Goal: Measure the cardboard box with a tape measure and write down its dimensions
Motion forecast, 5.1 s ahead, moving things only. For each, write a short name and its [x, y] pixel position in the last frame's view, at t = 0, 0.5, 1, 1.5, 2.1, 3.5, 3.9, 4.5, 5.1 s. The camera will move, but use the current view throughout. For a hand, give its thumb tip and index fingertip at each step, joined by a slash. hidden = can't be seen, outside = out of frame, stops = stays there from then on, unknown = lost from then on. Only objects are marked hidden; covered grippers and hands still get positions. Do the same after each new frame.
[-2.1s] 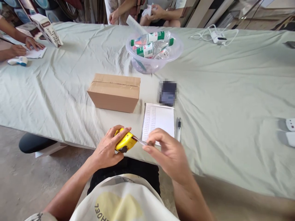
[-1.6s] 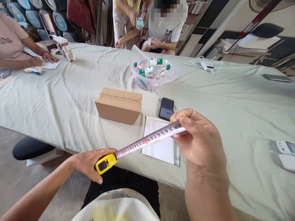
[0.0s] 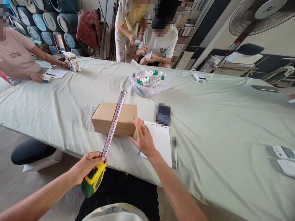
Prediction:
yellow and green tape measure: [94, 179] [95, 192] [99, 190] [100, 190] [105, 190] [71, 138] [67, 134] [75, 158] [87, 196]
brown cardboard box: [115, 118] [114, 120] [111, 121] [122, 123] [122, 123] [119, 124] stops
left hand: [109, 157]/[105, 164] [110, 166]/[106, 170] [115, 165]/[110, 169] [117, 168]/[111, 172] [118, 170]/[115, 173] [86, 131]/[92, 127] [84, 127]/[91, 125] unknown
right hand: [131, 136]/[134, 121] [127, 131]/[140, 104] [127, 118]/[130, 109] [136, 129]/[141, 112] [136, 128]/[141, 112] [142, 129]/[135, 119] [135, 127]/[130, 122] [138, 129]/[137, 117] [128, 143]/[134, 125]

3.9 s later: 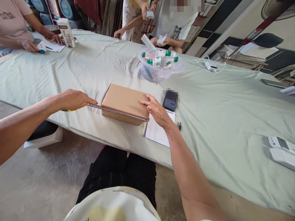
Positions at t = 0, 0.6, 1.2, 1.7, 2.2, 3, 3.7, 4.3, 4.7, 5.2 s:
yellow and green tape measure: [70, 109] [80, 134] [95, 169] [109, 168] [104, 171] [109, 169] [121, 145] [146, 131] [146, 127] [142, 127]
brown cardboard box: [126, 104] [126, 104] [125, 106] [128, 100] [127, 103] [128, 96] [128, 88] stops
clear pen with black cap: [180, 128] [180, 128] [180, 128] [180, 128] [180, 128] [180, 128] [180, 128] [213, 125] [201, 115] [206, 116]
right hand: [148, 105]/[140, 102] [151, 108]/[147, 97] [137, 123]/[143, 106] [147, 99]/[147, 98] [146, 103]/[146, 98] [147, 97]/[149, 96] [188, 133]/[178, 126] [202, 121]/[201, 120] [184, 111]/[185, 112] [189, 113]/[190, 114]

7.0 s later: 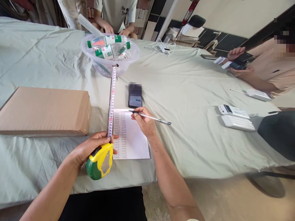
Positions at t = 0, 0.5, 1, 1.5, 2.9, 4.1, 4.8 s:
clear pen with black cap: [151, 117] [148, 115] [143, 108] [144, 114] stops

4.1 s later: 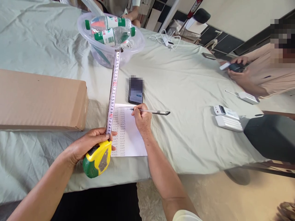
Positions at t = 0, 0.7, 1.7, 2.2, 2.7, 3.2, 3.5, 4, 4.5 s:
yellow and green tape measure: [98, 159] [98, 159] [98, 159] [98, 159] [98, 159] [99, 165] [95, 185] outside [13, 184]
clear pen with black cap: [150, 111] [149, 111] [152, 111] [151, 111] [151, 111] [168, 113] [171, 113] [169, 113] [145, 126]
left hand: [116, 135]/[112, 139] [116, 135]/[112, 138] [116, 134]/[113, 138] [116, 135]/[113, 139] [116, 135]/[113, 138] [115, 140]/[114, 146] [107, 154]/[107, 159] outside [14, 164]/[9, 127]
right hand: [136, 108]/[135, 111] [135, 108]/[135, 111] [137, 107]/[137, 111] [137, 108]/[136, 111] [138, 108]/[137, 111] [155, 103]/[153, 104] [160, 102]/[158, 103] [162, 102]/[159, 102] [133, 113]/[130, 109]

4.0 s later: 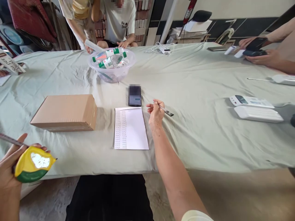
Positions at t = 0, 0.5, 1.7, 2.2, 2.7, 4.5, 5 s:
yellow and green tape measure: [35, 164] [55, 156] [68, 196] [78, 205] [80, 187] [6, 157] [13, 144]
brown cardboard box: [66, 112] [66, 112] [68, 114] [64, 122] [63, 113] [51, 117] [51, 117]
clear pen with black cap: [163, 109] [138, 120] [99, 129] [98, 136] [98, 123] [99, 108] [98, 108]
left hand: [35, 150]/[30, 134] [57, 141]/[54, 125] [74, 168]/[78, 165] [83, 174]/[87, 179] [79, 161]/[83, 168] [29, 135]/[40, 135] [32, 129]/[39, 132]
right hand: [154, 101]/[154, 102] [125, 110]/[125, 108] [89, 124]/[99, 108] [87, 134]/[98, 116] [89, 118]/[96, 108] [89, 106]/[89, 105] [88, 108]/[89, 107]

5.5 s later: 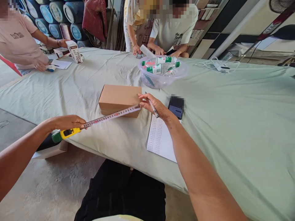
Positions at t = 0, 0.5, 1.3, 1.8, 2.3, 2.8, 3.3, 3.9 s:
yellow and green tape measure: [67, 133] [82, 160] [111, 163] [112, 159] [114, 156] [152, 135] [152, 133] [151, 130]
brown cardboard box: [120, 101] [120, 101] [123, 96] [123, 95] [117, 102] stops
clear pen with black cap: [152, 107] [148, 117] [152, 95] [152, 94] [165, 111] [192, 129] [193, 125] [191, 125]
left hand: [86, 128]/[83, 131] [98, 143]/[98, 147] [119, 143]/[118, 148] [122, 140]/[121, 143] [124, 136]/[123, 139] [168, 124]/[166, 126] [166, 121]/[167, 121] [164, 120]/[170, 121]
right hand: [139, 104]/[138, 100] [138, 114]/[136, 107] [141, 88]/[140, 90] [142, 87]/[141, 89] [155, 97]/[153, 93] [182, 117]/[179, 116] [174, 120]/[175, 120] [174, 121]/[174, 121]

